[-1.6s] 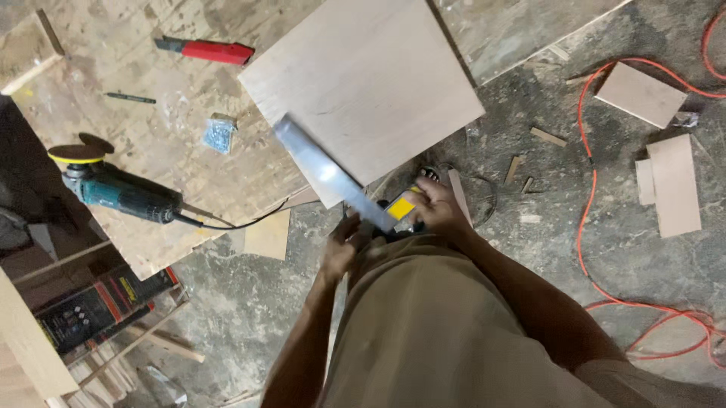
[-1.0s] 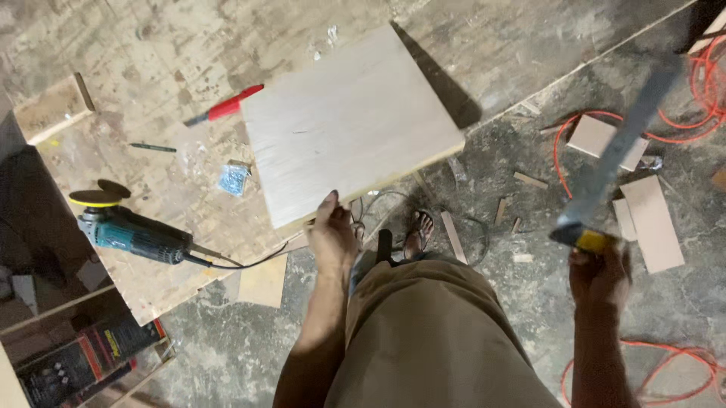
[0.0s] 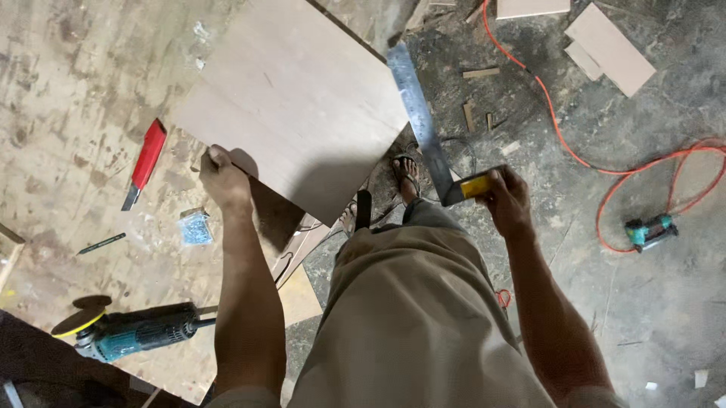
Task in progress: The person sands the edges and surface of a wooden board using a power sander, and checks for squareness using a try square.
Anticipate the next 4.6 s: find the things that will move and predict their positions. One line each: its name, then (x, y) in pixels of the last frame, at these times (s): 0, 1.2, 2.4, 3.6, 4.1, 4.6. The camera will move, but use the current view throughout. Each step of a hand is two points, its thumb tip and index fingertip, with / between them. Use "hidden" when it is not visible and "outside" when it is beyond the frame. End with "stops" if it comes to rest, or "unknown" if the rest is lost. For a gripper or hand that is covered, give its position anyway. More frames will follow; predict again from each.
try square with yellow handle: (431, 147) (400, 141) (355, 177) (477, 137) (417, 156) (421, 109)
left hand: (213, 152)/(222, 152) (361, 137)/(367, 83) (348, 156)/(363, 122) (397, 226)/(393, 206) (391, 160)/(385, 166) (380, 184)/(356, 143)
right hand: (495, 174)/(492, 180) (458, 137)/(457, 145) (402, 228)/(399, 225) (526, 172)/(529, 168) (463, 177)/(460, 162) (460, 117)/(462, 127)

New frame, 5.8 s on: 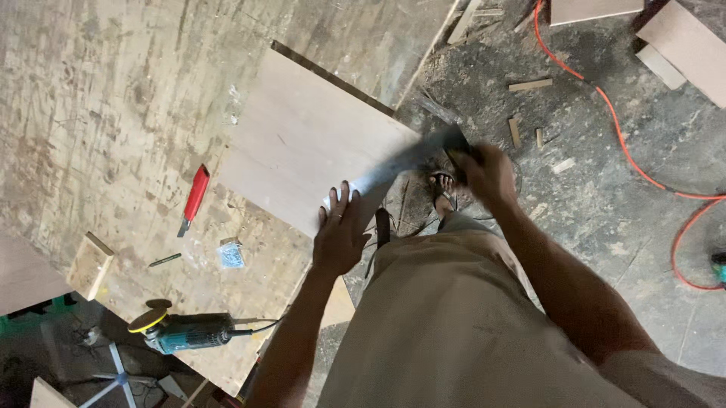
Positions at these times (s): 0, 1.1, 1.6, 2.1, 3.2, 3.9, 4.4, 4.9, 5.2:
square pale wooden board: (313, 147) (298, 160) (336, 132) (318, 141) (296, 172) (307, 154) (320, 155) (314, 149) (314, 149)
try square with yellow handle: (411, 156) (607, 185) (594, 176) (483, 194) (350, 222) (396, 202) (571, 122) (445, 130) (417, 142)
left hand: (369, 233)/(357, 190) (355, 190)/(355, 187) (336, 223)/(334, 226) (298, 232)/(302, 231) (285, 228)/(267, 206) (329, 250)/(325, 248) (315, 247)/(332, 259) (378, 161)/(371, 101) (379, 156)/(373, 98)
right hand: (454, 157)/(459, 165) (621, 207)/(615, 220) (615, 216)/(603, 198) (450, 277)/(473, 232) (335, 288)/(331, 248) (407, 269)/(397, 232) (615, 185)/(631, 178) (511, 121)/(517, 111) (485, 148)/(489, 145)

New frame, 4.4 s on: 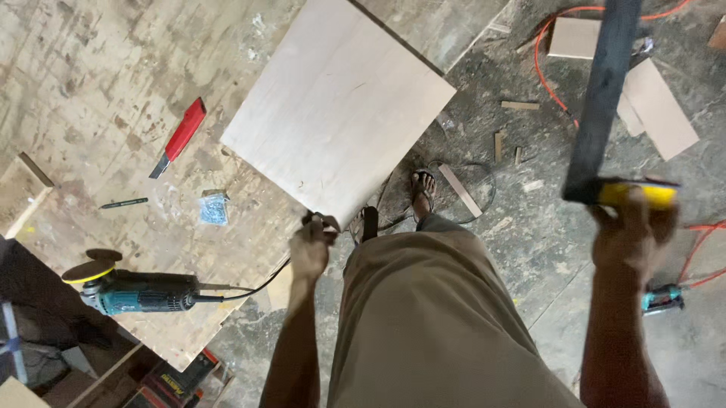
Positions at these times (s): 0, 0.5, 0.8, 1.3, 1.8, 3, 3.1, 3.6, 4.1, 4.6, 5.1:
square pale wooden board: (336, 113) (335, 103) (335, 103) (335, 103) (339, 107) (335, 117) (335, 117) (335, 117) (339, 107) (313, 105) (326, 119)
try square with yellow handle: (599, 127) (471, 115) (438, 122) (406, 139) (405, 156) (367, 185) (357, 184) (453, 183) (550, 199) (547, 149) (577, 169)
left hand: (316, 211)/(329, 227) (406, 129)/(419, 60) (403, 126)/(414, 62) (397, 112)/(407, 76) (369, 166)/(401, 95) (356, 172)/(382, 123) (357, 175)/(384, 123) (351, 180)/(356, 131) (359, 217)/(373, 222) (314, 192)/(317, 184) (256, 177)/(264, 184)
right hand: (629, 191)/(641, 188) (539, 118)/(545, 110) (504, 140)/(508, 138) (464, 186)/(465, 178) (445, 194)/(446, 200) (387, 248)/(406, 227) (388, 249)/(411, 214) (463, 238)/(470, 236) (542, 220)/(544, 221) (569, 185)/(573, 185) (575, 229)/(577, 232)

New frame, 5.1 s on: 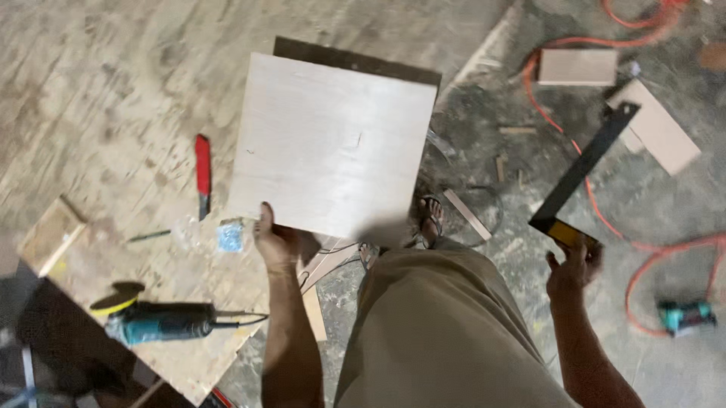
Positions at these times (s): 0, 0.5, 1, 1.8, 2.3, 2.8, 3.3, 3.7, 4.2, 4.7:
try square with yellow handle: (573, 184) (540, 203) (468, 183) (475, 148) (459, 152) (467, 146) (452, 151) (461, 134) (411, 154) (410, 178)
left hand: (271, 203)/(277, 210) (251, 185)/(256, 176) (338, 156)/(326, 129) (410, 157)/(432, 105) (397, 158)/(424, 108) (399, 154)/(431, 106) (391, 158)/(423, 106) (390, 160)/(420, 104) (383, 160)/(403, 112) (387, 181)/(396, 138)
right hand: (580, 241)/(582, 245) (566, 269)/(564, 271) (527, 207)/(526, 212) (526, 156)/(528, 160) (507, 168)/(505, 169) (520, 150)/(522, 157) (498, 169)/(496, 172) (507, 166)/(504, 170) (459, 191)/(453, 195) (449, 218)/(446, 220)

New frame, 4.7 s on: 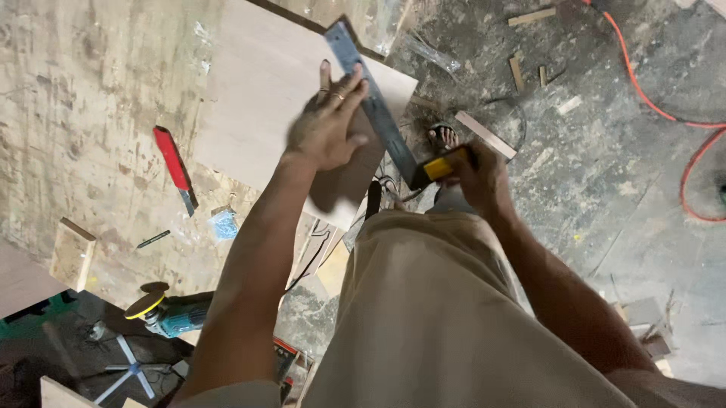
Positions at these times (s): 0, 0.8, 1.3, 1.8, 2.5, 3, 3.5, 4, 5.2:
square pale wooden board: (297, 111) (301, 110) (303, 107) (303, 107) (299, 116) (303, 114) (285, 122) (164, 127) (221, 134)
try square with yellow handle: (386, 125) (361, 166) (349, 187) (438, 132) outside outside stops
left hand: (366, 131)/(363, 76) (342, 177)/(362, 108) (340, 184)/(358, 133) (342, 216)/(344, 184) (392, 132)/(385, 106) (408, 131)/(400, 123) (364, 150)/(362, 134) (146, 271)/(96, 284) (239, 258)/(210, 248)
right hand: (448, 157)/(445, 160) (409, 214)/(413, 219) (390, 238)/(396, 241) (464, 196)/(466, 202) outside outside (460, 60)/(460, 31) (487, 80)/(481, 70) (375, 36)/(302, 71)

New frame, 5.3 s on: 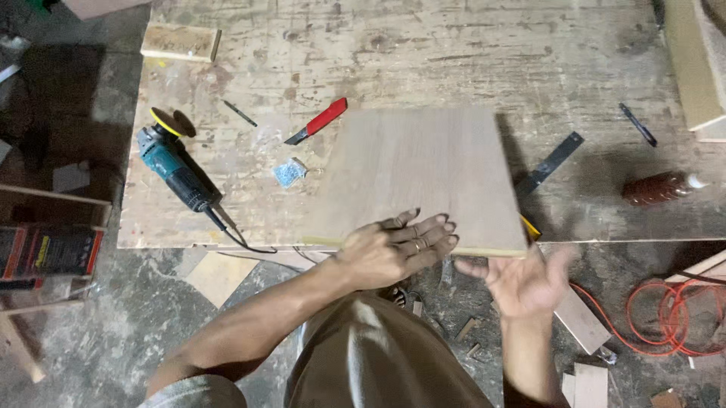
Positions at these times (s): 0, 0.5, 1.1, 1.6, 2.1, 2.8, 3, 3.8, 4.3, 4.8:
square pale wooden board: (415, 184) (407, 197) (397, 196) stops
teal power sander with yellow disc: (177, 169) (177, 169) (160, 166) (203, 175) (390, 201) (388, 166) (364, 163) (371, 155) (439, 155) (454, 161)
left hand: (423, 249)/(444, 245) (429, 270)/(433, 267) (217, 187)/(175, 193) (216, 218)/(228, 213) (374, 286)/(378, 280) (355, 225)/(331, 187) (350, 223)/(333, 194) (353, 224)/(336, 191) (359, 229)/(338, 194) (359, 227)/(338, 191)
right hand: (552, 244)/(504, 208) (481, 255)/(475, 228) (481, 297)/(481, 287) (309, 206)/(312, 193) (400, 215)/(416, 190) (372, 149)/(387, 160) (351, 153)/(366, 162) (356, 141)/(373, 153) (423, 131)/(439, 149) (446, 130)/(462, 149)

